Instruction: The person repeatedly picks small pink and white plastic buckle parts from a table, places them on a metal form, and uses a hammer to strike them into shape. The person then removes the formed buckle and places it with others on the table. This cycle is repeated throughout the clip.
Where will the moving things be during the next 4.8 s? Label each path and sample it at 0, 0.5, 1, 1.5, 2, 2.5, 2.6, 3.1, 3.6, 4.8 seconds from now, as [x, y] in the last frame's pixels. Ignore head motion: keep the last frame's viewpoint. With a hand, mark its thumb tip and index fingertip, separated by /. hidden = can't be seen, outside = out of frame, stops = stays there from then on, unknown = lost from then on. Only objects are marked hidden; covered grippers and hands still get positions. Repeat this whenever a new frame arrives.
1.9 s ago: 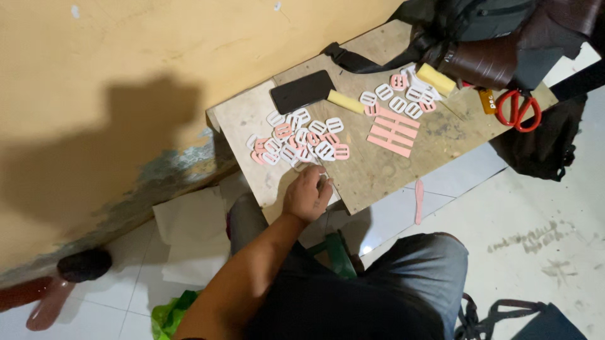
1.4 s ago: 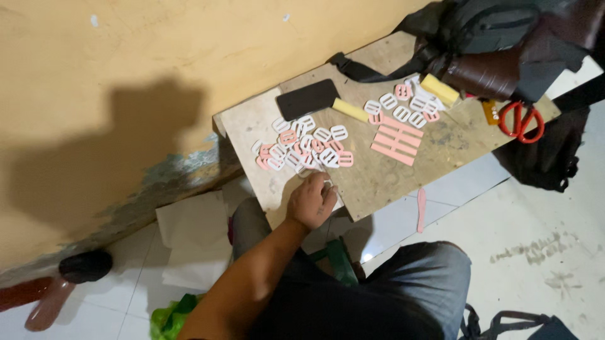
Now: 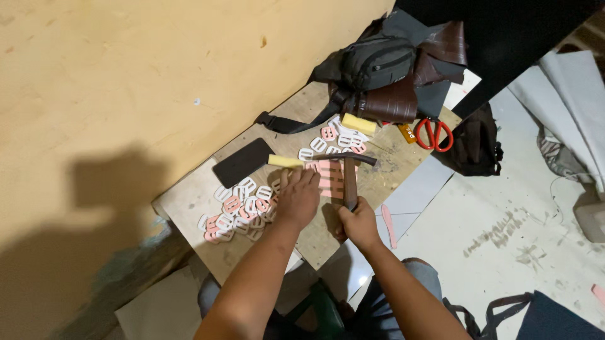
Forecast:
hammer with wooden handle: [350, 181] [351, 183] [359, 223] [338, 265] [338, 268] [343, 267] [343, 267] [338, 263] [330, 263] [335, 273]
pink sheet of strips: [330, 178] [343, 182] stops
left hand: [318, 190]/[317, 176] [310, 194]/[314, 187] [309, 264]/[310, 253] [309, 263]/[304, 242] [309, 264]/[302, 242] [312, 273]/[311, 259] [313, 265]/[311, 257] [306, 265]/[307, 261] [305, 265]/[308, 261] [303, 248]/[298, 249]
right hand: [337, 205]/[342, 202] [341, 204]/[346, 201] [353, 248]/[345, 236] [337, 287]/[346, 286] [337, 289]/[348, 286] [341, 287]/[351, 290] [340, 286]/[354, 289] [333, 281]/[345, 278] [328, 282]/[341, 279] [336, 295]/[348, 289]

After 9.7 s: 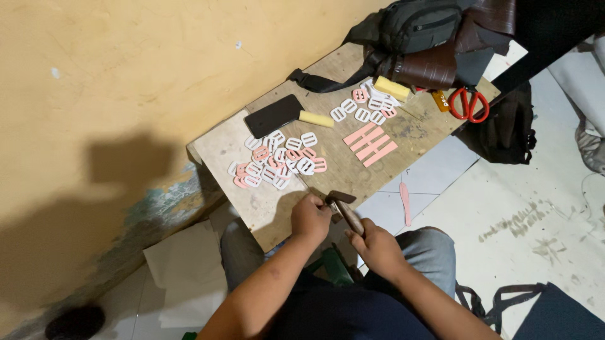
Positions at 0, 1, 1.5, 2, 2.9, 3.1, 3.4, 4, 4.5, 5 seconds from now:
hammer with wooden handle: [350, 216] [357, 206] [356, 204] [356, 204] [356, 204] [356, 204] [356, 204] [360, 193] [358, 222] [357, 224]
pink and white plastic buckle: [326, 203] [336, 195] [343, 199] [305, 161] [306, 153] stops
pink and white plastic buckle: [363, 115] [363, 115] [363, 115] [363, 115] [354, 121] [345, 162] [334, 204] stops
left hand: [328, 204]/[322, 203] [330, 208]/[329, 202] [324, 210]/[326, 201] [319, 207]/[311, 204] [321, 207]/[313, 204] [322, 204]/[313, 202] [321, 205]/[313, 199] [327, 219]/[328, 197] [326, 217]/[326, 201] [318, 214]/[317, 195]
right hand: [348, 235]/[360, 234] [349, 200]/[347, 219] [350, 199]/[348, 201] [315, 157]/[313, 155] [357, 111]/[355, 114] [350, 156]/[347, 159] [341, 201]/[343, 196] [353, 213]/[358, 217] [358, 240]/[366, 232] [357, 239]/[367, 232]

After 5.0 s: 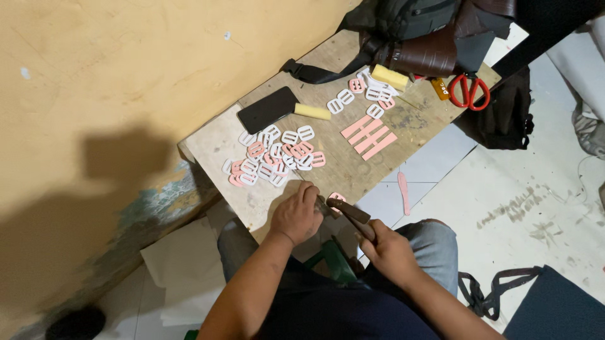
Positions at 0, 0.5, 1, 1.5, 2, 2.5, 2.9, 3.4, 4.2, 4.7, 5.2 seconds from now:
hammer with wooden handle: [359, 224] [357, 216] [370, 219] [373, 198] [361, 170] [361, 170] [361, 170] [361, 170] [366, 184] [356, 220] [360, 219]
pink and white plastic buckle: [337, 200] [336, 205] [335, 201] [335, 199] [337, 196] [320, 165] [296, 145] stops
pink and white plastic buckle: [375, 111] [375, 111] [375, 111] [375, 111] [375, 111] [375, 111] [373, 109] [358, 138] [332, 203] stops
left hand: [318, 212]/[316, 193] [322, 220]/[329, 203] [322, 219]/[330, 204] [321, 219]/[328, 204] [321, 218]/[332, 200] [318, 209]/[317, 194] [319, 210]/[317, 200] [319, 208]/[317, 200] [330, 217]/[331, 196] [330, 217]/[326, 197] [327, 218]/[325, 200]
right hand: [358, 236]/[368, 229] [354, 229]/[363, 221] [364, 235]/[375, 234] [364, 214]/[367, 219] [344, 203]/[348, 184] [318, 166]/[331, 165] [359, 110]/[368, 96] [366, 128]/[362, 134] [363, 196]/[365, 206] [357, 236]/[367, 228] [360, 237]/[373, 233]

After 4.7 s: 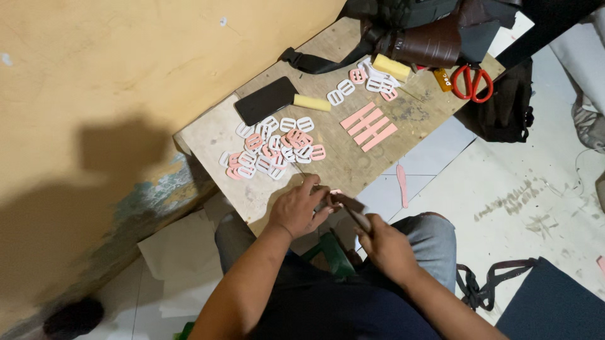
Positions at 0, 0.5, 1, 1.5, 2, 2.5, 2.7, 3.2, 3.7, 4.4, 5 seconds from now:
hammer with wooden handle: [358, 217] [363, 217] [359, 213] [367, 214] [373, 222] [368, 209] [366, 211] [367, 216] [368, 228] [369, 219] [360, 220]
left hand: [330, 212]/[325, 191] [326, 213]/[325, 194] [327, 213]/[320, 193] [327, 212]/[321, 195] [326, 210]/[322, 196] [330, 212]/[327, 193] [342, 211]/[326, 184] [327, 209]/[328, 190] [331, 211]/[326, 191] [329, 212]/[328, 207] [329, 219]/[331, 213]

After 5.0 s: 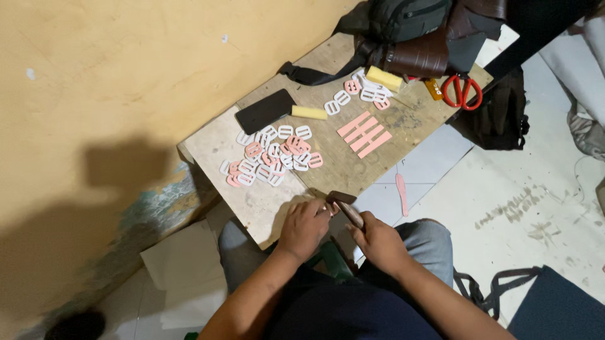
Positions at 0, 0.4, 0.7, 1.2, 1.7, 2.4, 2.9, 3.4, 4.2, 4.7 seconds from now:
hammer with wooden handle: [350, 213] [350, 214] [366, 210] [354, 218] [355, 217] [351, 215] [350, 217] [357, 217] [351, 210] [362, 206]
pink and white plastic buckle: [331, 208] [332, 207] [326, 198] [327, 197] [327, 199] [327, 200] [325, 206] [325, 202] [323, 200] [325, 190]
left hand: [326, 220]/[328, 215] [326, 221]/[331, 213] [323, 197]/[320, 197] [323, 197]/[317, 201] [324, 200]/[320, 197] [322, 201]/[318, 200] [333, 209]/[317, 204] [324, 205]/[320, 195] [323, 201]/[321, 197] [318, 197]/[319, 192]
right hand: [349, 229]/[360, 224] [347, 228]/[358, 224] [358, 222]/[366, 227] [351, 230]/[363, 219] [352, 230]/[365, 230] [351, 231]/[360, 223] [346, 232]/[359, 230] [352, 231]/[367, 231] [348, 224]/[360, 223] [356, 206]/[351, 219]

